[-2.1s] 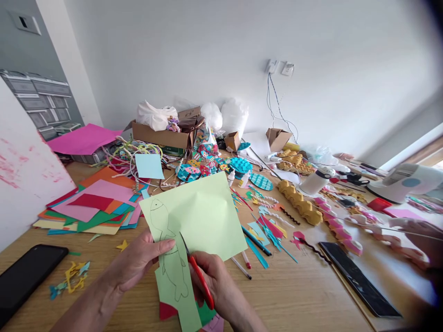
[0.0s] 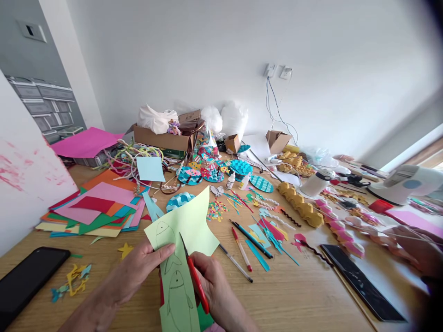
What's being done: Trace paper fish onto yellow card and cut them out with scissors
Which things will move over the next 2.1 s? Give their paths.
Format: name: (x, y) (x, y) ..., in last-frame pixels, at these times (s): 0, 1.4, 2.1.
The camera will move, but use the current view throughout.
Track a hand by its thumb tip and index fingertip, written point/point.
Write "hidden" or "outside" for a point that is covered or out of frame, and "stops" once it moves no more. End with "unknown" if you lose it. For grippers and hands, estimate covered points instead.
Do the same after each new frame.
red-handled scissors: (193, 272) (192, 263) (195, 261)
light green card sheet: (195, 224) hidden (187, 250)
light green strip with fish drawings: (175, 281) hidden (169, 299)
right hand: (181, 265)/(188, 283) (176, 266)/(188, 275) (183, 267)/(188, 273)

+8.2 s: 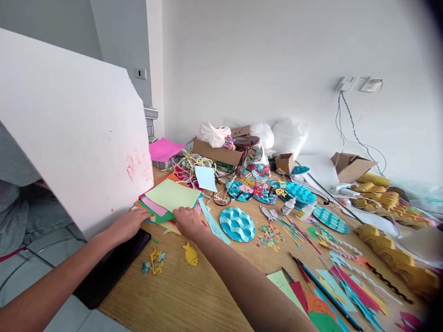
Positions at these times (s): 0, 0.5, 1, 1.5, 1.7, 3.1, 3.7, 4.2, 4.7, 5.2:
light green card sheet: (172, 196) (172, 196) (174, 194) (179, 186) (176, 182) (182, 188) (175, 191) stops
dark green card sheet: (164, 218) (164, 218) (172, 204) (178, 194) (178, 190) (182, 196) (180, 218) (180, 218) (186, 208) (184, 208)
light blue paper strip: (213, 222) (213, 222) (213, 222) (204, 199) (209, 203) (223, 218) stops
left hand: (141, 220)/(152, 218) (153, 219)/(165, 207) (169, 213)/(174, 202) (169, 191)/(168, 188) (167, 186)/(166, 185) (171, 190)/(169, 188) (172, 211)/(179, 210) (176, 222)/(181, 216) (178, 216)/(177, 214) (177, 217)/(177, 215)
right hand: (178, 221)/(176, 217) (172, 219)/(177, 214) (176, 217)/(178, 212) (197, 213)/(197, 212) (194, 225)/(196, 224) (179, 223)/(181, 217) (181, 214)/(183, 211) (183, 206)/(185, 204) (190, 219)/(191, 218) (185, 218)/(185, 219)

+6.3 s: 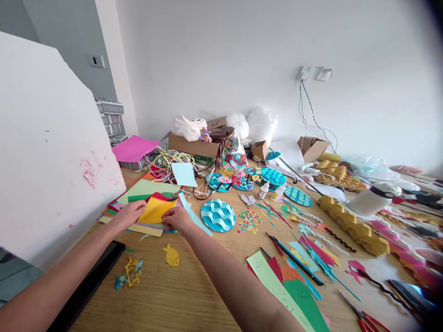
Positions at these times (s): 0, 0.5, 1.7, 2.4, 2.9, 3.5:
yellow card sheet: (156, 211) (156, 214) (157, 218) (157, 220) (157, 215) (156, 221)
dark green card sheet: (141, 197) (140, 204) (162, 206) (164, 205) (141, 199) (143, 203)
left hand: (151, 209)/(148, 210) (155, 213)/(151, 216) (157, 218)/(157, 213) (158, 214)/(157, 214) (158, 210)/(157, 210) (160, 210)/(156, 214)

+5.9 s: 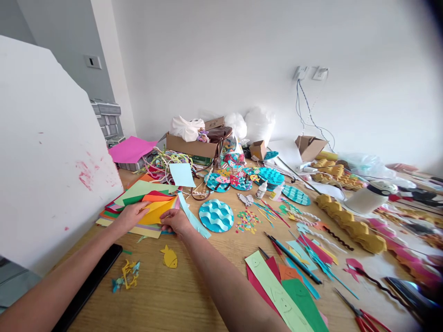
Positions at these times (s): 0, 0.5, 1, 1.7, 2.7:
right hand: (159, 215)/(158, 219) (160, 213)/(160, 215) (160, 217)/(162, 215) (159, 207)/(159, 211) (158, 204)/(159, 205)

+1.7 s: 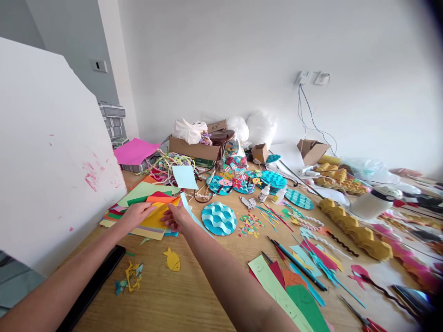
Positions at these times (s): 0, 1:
left hand: (157, 210)/(152, 211) (151, 214)/(161, 208)

